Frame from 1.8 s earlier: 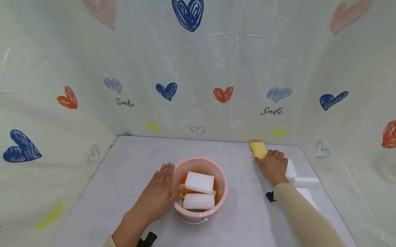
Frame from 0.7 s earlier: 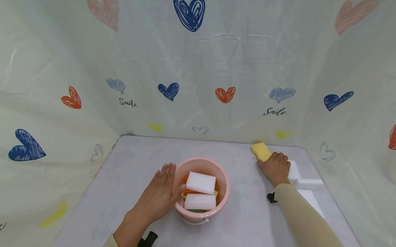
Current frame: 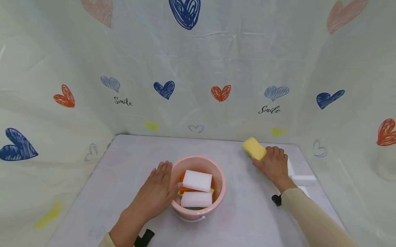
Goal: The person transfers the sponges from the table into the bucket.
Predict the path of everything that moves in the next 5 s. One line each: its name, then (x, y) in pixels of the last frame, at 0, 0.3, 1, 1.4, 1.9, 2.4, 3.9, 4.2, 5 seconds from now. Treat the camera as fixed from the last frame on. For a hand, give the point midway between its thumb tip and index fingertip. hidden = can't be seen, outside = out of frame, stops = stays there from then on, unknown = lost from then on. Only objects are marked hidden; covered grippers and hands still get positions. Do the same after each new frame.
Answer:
yellow sponge: (254, 149) (241, 147) (204, 165) (196, 172) (195, 176) stops
white sponge: (304, 191) (304, 191) (304, 191) (304, 191) (304, 191) (304, 191) (304, 191) (305, 198) (293, 192)
right hand: (261, 157) (249, 155) (213, 170) (204, 174) (201, 178) (209, 168) (311, 209) (311, 213) (302, 202)

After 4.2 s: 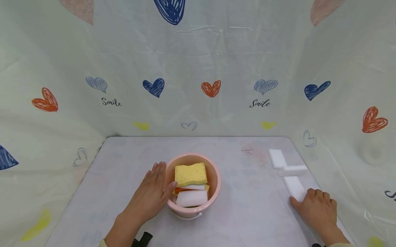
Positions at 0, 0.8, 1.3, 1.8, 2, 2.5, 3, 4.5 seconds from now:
white sponge: (295, 189) (285, 183) (257, 165) (208, 175) (197, 184) (189, 191) (190, 191) (193, 192)
right hand: (303, 202) (294, 193) (266, 172) (217, 179) (205, 185) (197, 192) (199, 193) (223, 158)

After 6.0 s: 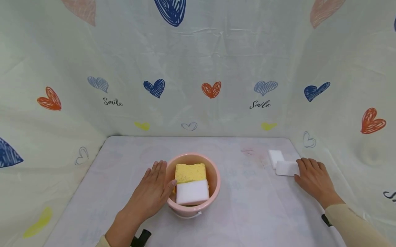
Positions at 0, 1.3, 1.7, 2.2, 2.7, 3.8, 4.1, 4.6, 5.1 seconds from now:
white sponge: (288, 168) (287, 169) (286, 168) (280, 162) (263, 155) (189, 170) stops
right hand: (300, 170) (298, 171) (295, 169) (289, 166) (271, 158) (195, 171) (195, 172) (224, 151) (271, 156)

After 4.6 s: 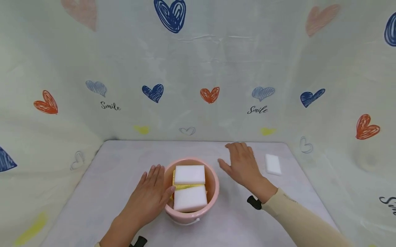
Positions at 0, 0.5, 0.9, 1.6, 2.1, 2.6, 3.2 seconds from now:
white sponge: (273, 164) (273, 164) (273, 164) (273, 163) (260, 156) (219, 169) hidden
right hand: (222, 156) (268, 160) (276, 171) (275, 174) (266, 164) (225, 172) unknown

